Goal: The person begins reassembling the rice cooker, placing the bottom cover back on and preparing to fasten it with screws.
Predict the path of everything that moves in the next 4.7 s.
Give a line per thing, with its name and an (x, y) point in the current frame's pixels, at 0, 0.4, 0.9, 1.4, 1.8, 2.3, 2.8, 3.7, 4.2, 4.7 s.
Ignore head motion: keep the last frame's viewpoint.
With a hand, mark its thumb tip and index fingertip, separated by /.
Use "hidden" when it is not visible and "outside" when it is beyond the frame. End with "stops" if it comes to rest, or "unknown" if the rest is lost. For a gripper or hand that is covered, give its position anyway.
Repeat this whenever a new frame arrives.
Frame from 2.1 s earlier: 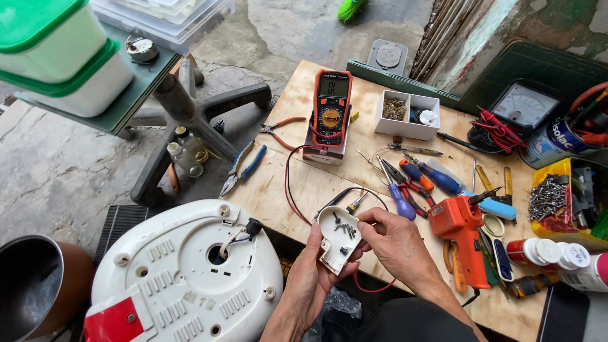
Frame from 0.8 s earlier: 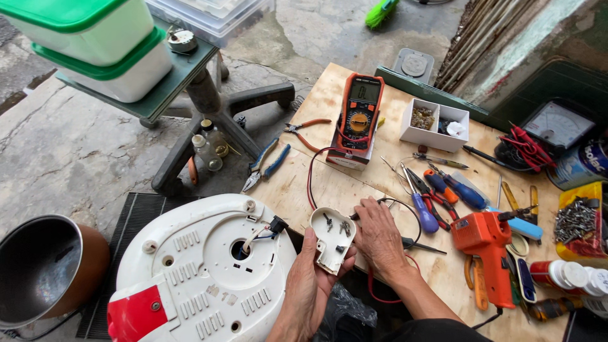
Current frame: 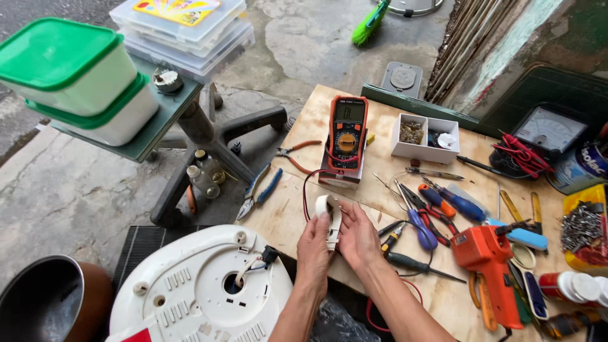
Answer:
white plastic cover: (329, 219) (352, 210) (297, 222) (314, 248) (253, 282) (213, 303) (121, 335) (194, 281) (146, 268) (158, 280)
left hand: (326, 218)/(332, 214) (356, 229)/(343, 206) (297, 229)/(292, 222) (298, 258)/(310, 251) (230, 299)/(258, 288) (178, 325)/(204, 313) (78, 339)/(100, 331) (178, 330)/(176, 265) (139, 316)/(124, 282) (152, 326)/(140, 295)
right hand: (355, 205)/(338, 203) (358, 210)/(345, 201) (342, 210)/(334, 205) (334, 225)/(327, 201) (416, 209)/(407, 196) (326, 262)/(306, 230) (129, 339)/(130, 290) (223, 281)/(220, 252) (254, 231)/(248, 222) (258, 227)/(250, 221)

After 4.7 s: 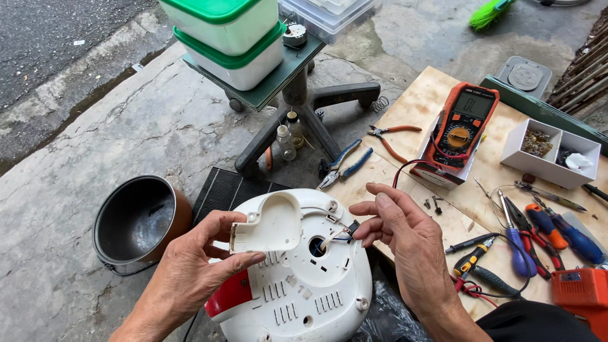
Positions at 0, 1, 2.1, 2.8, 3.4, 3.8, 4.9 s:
white plastic cover: (269, 224) (282, 224) (272, 245) (295, 258) (300, 275) (298, 278) (288, 282)
black power socket with wires: (353, 228) (350, 233) (351, 239) (348, 239) (335, 247) (323, 259) (295, 258)
left hand: (261, 264)/(252, 233) (275, 260)/(263, 232) (283, 268)/(255, 249) (303, 272)/(293, 241) (318, 304)/(298, 270) (313, 306)/(296, 272) (301, 291)/(297, 277)
right hand: (382, 203)/(366, 194) (357, 235)/(350, 234) (360, 246)/(353, 240) (359, 243)/(355, 241) (348, 255)/(347, 257) (338, 269)/(339, 268) (314, 262)/(319, 267)

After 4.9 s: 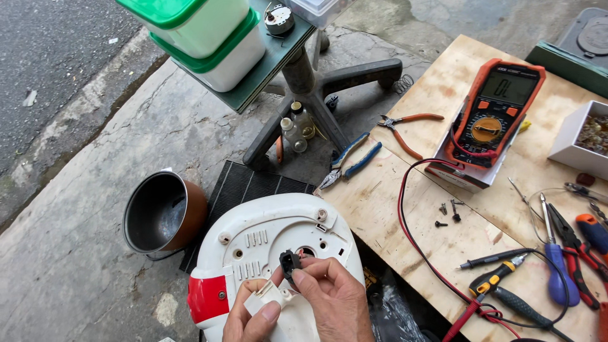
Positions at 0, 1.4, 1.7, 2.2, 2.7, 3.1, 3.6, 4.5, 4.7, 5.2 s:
white plastic cover: (267, 298) (322, 263) (330, 263) (336, 263) (338, 262) (340, 260) (319, 256) (338, 235) (342, 234) (322, 260)
black power socket with wires: (290, 264) (333, 255) (341, 255) (346, 253) (347, 252) (352, 252) (355, 243) (365, 244) (367, 244) (347, 240)
left hand: (276, 311)/(280, 292) (338, 287)/(322, 257) (348, 285)/(332, 256) (348, 285)/(336, 258) (349, 276)/(336, 251) (348, 271)/(340, 256) (303, 310)/(267, 251) (281, 314)/(252, 275) (274, 313)/(253, 282) (254, 304)/(252, 281)
right hand: (296, 279)/(300, 284) (349, 266)/(337, 253) (355, 265)/(343, 255) (361, 265)/(347, 254) (360, 260)/(343, 254) (345, 268)/(346, 253) (349, 259)/(348, 244) (366, 239)/(367, 240) (369, 240)/(369, 241) (349, 256)/(350, 245)

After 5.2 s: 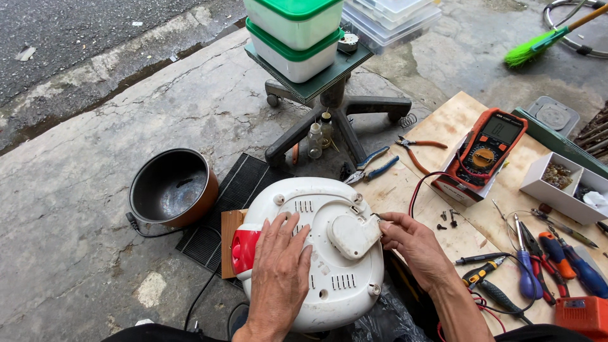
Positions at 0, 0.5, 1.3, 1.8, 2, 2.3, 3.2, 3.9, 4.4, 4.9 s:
white plastic cover: (353, 235) (354, 235) (357, 232) (354, 232) (354, 232) (356, 228) (358, 228) (355, 231) (357, 227) (357, 219)
black power socket with wires: (378, 219) (376, 217) (373, 216) (373, 215) (372, 214) (371, 210) (373, 212) (370, 216) (371, 211) (372, 204)
left hand: (308, 252)/(309, 232) (349, 262)/(338, 227) (364, 255)/(347, 218) (360, 259)/(342, 215) (360, 258)/(341, 214) (363, 252)/(342, 211) (364, 253)/(347, 211) (361, 257)/(345, 213) (363, 249)/(348, 208) (364, 240)/(348, 202)
right hand: (381, 231)/(378, 225) (380, 230)/(374, 222) (375, 227)/(369, 221) (374, 225)/(369, 219) (373, 225)/(368, 218) (377, 219)/(369, 214) (377, 221)/(375, 225) (376, 227)/(374, 229) (378, 222)/(373, 221) (374, 213)/(368, 211)

